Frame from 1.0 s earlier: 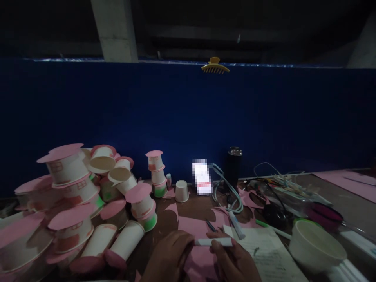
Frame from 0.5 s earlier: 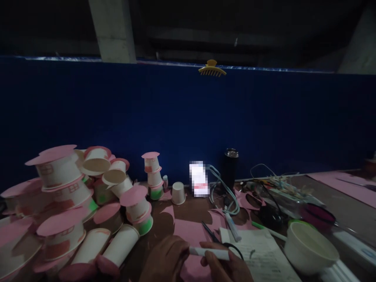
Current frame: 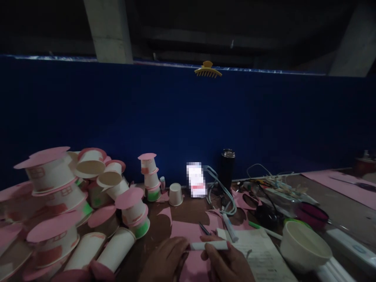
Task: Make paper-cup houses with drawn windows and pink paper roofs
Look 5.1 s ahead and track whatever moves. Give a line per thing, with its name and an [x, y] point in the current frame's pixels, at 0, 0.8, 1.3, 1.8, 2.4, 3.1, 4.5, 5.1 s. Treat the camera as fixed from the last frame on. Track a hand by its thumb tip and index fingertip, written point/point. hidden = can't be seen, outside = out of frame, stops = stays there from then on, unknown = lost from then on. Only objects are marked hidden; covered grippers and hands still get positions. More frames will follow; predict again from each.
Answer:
white marker pen: [208, 246] [229, 207] stops
black-handled scissors: [207, 233] [214, 245] [217, 240] [220, 235] [222, 228] [196, 230] [188, 225] [193, 229]
pink paper sheet with cutouts: [192, 235] [192, 235] [192, 235] [177, 251] [175, 255] [173, 260] [174, 245] [165, 261]
left hand: [182, 255]/[186, 241] [155, 240]/[158, 249] [159, 246]/[161, 250] [160, 244]/[161, 248] unknown

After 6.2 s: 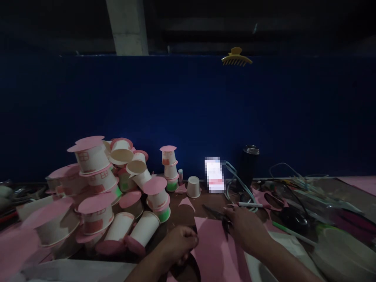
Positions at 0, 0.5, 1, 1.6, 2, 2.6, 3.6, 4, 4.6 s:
black-handled scissors: [222, 219] [238, 213] [241, 229] [243, 229] [241, 234] [236, 238] [231, 241] [236, 234] [231, 241]
pink paper sheet with cutouts: [214, 247] [214, 234] [206, 198] [212, 207] [216, 214] [204, 225] [187, 201] [190, 203] [193, 207]
left hand: [203, 237]/[197, 244] [197, 224]/[192, 230] [187, 210]/[184, 219] [203, 224]/[199, 231] [208, 226]/[217, 232] [200, 222]/[201, 215] [186, 210]/[183, 197] [189, 213]/[185, 200] [191, 213]/[192, 206]
right hand: [232, 220]/[225, 217] [238, 216]/[233, 201] [232, 233]/[229, 219] [231, 242]/[230, 220] [235, 234]/[233, 213] [232, 245]/[226, 223] [228, 251]/[225, 260] [230, 241]/[225, 241] [225, 256]/[218, 248]

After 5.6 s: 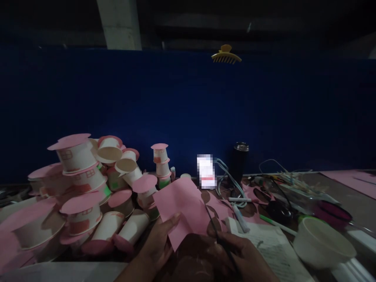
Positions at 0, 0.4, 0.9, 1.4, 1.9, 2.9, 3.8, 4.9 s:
pink paper sheet with cutouts: [183, 207] [183, 206] [185, 206] [189, 206] [189, 207] [188, 207] [192, 203] [190, 203]
left hand: [180, 212]/[183, 206] [180, 213]/[181, 203] [182, 213]/[180, 202] [184, 215]/[184, 204] [184, 215]/[184, 204] [181, 212]/[182, 203] [191, 222]/[193, 242] [189, 222]/[191, 238]
right hand: [211, 247]/[205, 246] [212, 249]/[203, 240] [210, 245]/[206, 247] [211, 246]/[214, 255] [211, 246]/[213, 256] [212, 248]/[207, 247] [204, 254]/[198, 244] [207, 251]/[197, 242]

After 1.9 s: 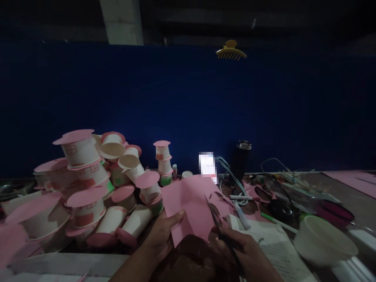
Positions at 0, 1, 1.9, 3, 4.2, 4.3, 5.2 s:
pink paper sheet with cutouts: [191, 203] [190, 203] [194, 200] [193, 200] [200, 197] stops
left hand: [186, 211]/[186, 200] [184, 208]/[184, 200] [194, 218]/[195, 237] [191, 218]/[193, 233] [193, 217]/[194, 220] [193, 217]/[194, 221] [191, 215]/[192, 217]
right hand: [214, 241]/[215, 251] [214, 243]/[209, 242] [206, 249]/[200, 239] [209, 246]/[199, 237] [210, 248]/[202, 236] [210, 248]/[202, 236] [210, 246]/[203, 241]

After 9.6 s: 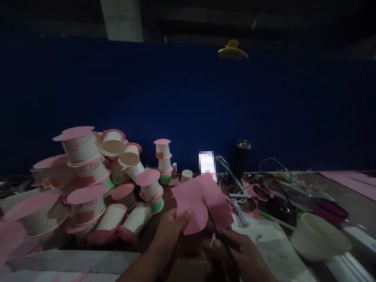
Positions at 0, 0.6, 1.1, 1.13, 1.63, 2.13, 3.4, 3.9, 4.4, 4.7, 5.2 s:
left hand: [193, 209]/[194, 211] [190, 207]/[193, 206] [187, 205]/[189, 202] [187, 205]/[188, 202] [185, 204]/[187, 201] [194, 212]/[199, 217] [195, 214]/[196, 215] unknown
right hand: [211, 240]/[204, 236] [210, 244]/[204, 243] [212, 244]/[205, 241] [212, 244]/[205, 241] [210, 243]/[208, 249] [206, 246]/[199, 240] [209, 246]/[208, 253] [210, 244]/[206, 248] [209, 246]/[212, 256] [207, 249]/[208, 255] [209, 248]/[203, 223]

